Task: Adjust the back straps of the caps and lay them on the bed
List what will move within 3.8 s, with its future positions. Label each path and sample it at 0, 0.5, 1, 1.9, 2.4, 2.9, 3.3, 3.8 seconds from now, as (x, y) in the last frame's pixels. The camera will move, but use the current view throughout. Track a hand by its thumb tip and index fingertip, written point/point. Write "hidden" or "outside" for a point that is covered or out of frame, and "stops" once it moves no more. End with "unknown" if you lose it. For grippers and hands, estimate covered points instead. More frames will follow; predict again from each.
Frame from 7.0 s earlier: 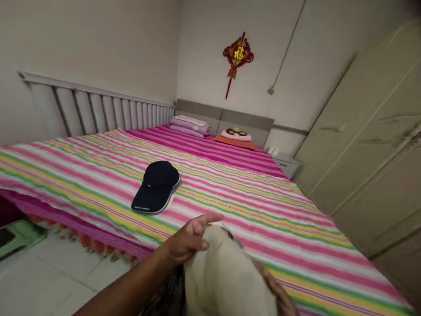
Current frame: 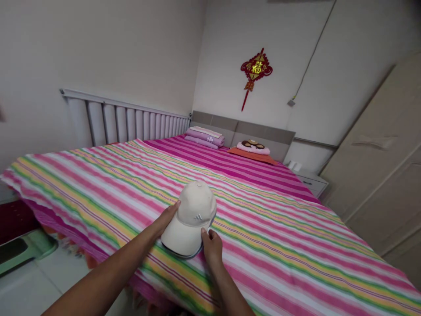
left hand: (180, 202)/(188, 206) (178, 206)/(187, 211) (176, 208)/(184, 212) (163, 243)/(161, 235) outside outside (234, 312)/outside outside
right hand: (203, 228)/(203, 235) (201, 232)/(200, 240) (200, 239)/(199, 235) (197, 262)/(196, 251) unknown

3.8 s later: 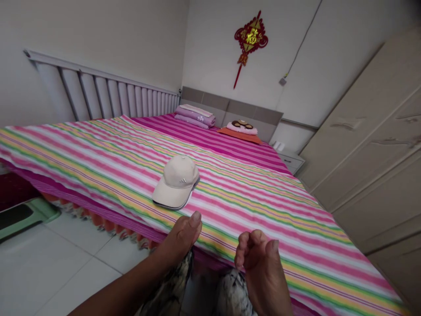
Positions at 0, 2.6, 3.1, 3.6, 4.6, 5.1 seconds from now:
beige baseball cap: (177, 181) (185, 237) (170, 282) (205, 274) (210, 287) (207, 293)
right hand: (274, 237)/(253, 243) (236, 248)/(220, 224) (210, 301)/(195, 273) (237, 261)/(228, 239) (247, 292)/(241, 278) (255, 290)/(249, 287)

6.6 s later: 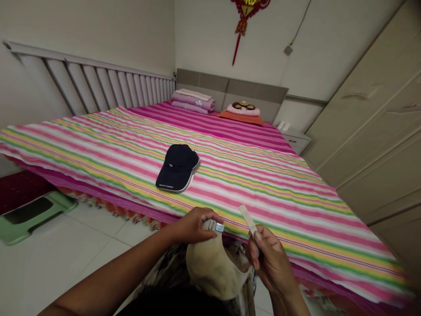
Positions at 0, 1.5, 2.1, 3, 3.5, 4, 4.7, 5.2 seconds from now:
beige baseball cap: (214, 266) (209, 262) (207, 257) (206, 261) (207, 261) (206, 260) (207, 261) (211, 262)
left hand: (216, 235)/(223, 223) (217, 217)/(223, 211) (217, 214)/(223, 210) (218, 220)/(223, 214) (221, 223)/(226, 215) (220, 223)/(223, 210) (220, 227)/(221, 205) (221, 228)/(226, 206)
right hand: (254, 230)/(253, 238) (236, 227)/(240, 238) (230, 220)/(233, 230) (224, 221)/(226, 233) (225, 221)/(227, 234) (224, 221)/(225, 233) (222, 223)/(224, 235) (228, 223)/(228, 234)

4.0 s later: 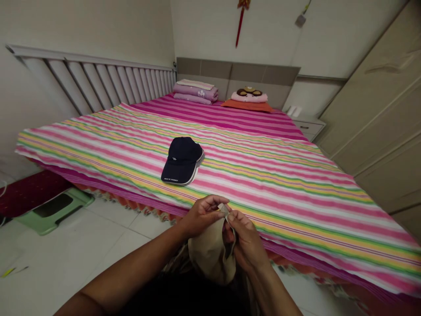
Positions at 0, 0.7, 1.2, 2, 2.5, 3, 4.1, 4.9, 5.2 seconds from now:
beige baseball cap: (211, 251) (213, 251) (216, 253) (225, 261) (224, 261) (223, 262) (227, 264) (231, 264) (231, 262)
left hand: (225, 215)/(227, 202) (225, 219)/(226, 197) (226, 220)/(231, 198) (232, 223)/(229, 227) (233, 230)/(228, 227) (232, 229)/(228, 228) (226, 203)/(232, 227) (238, 216)/(240, 223) (240, 216)/(242, 220)
right hand: (229, 213)/(230, 225) (227, 215)/(229, 227) (233, 215)/(233, 226) (246, 229)/(247, 243) (241, 225)/(243, 234) (241, 222)/(239, 225) (251, 233)/(256, 248) (252, 229)/(257, 247) (257, 224)/(256, 246)

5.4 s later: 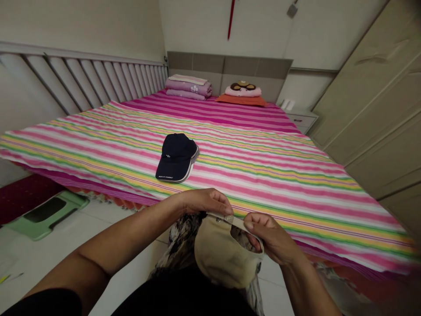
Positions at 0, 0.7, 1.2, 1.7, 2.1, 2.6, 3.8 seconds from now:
beige baseball cap: (225, 253) (224, 254) (224, 255) (224, 255) (224, 251) (224, 252) (226, 241)
left hand: (233, 215)/(234, 215) (230, 225)/(232, 215) (231, 226)/(233, 215) (232, 228)/(233, 216) (233, 210)/(234, 214) (231, 213)/(225, 221) (219, 197)/(217, 204)
right hand: (245, 220)/(249, 233) (237, 219)/(240, 229) (235, 217)/(240, 228) (235, 218)/(240, 227) (236, 212)/(240, 227) (245, 219)/(249, 234) (254, 219)/(250, 226)

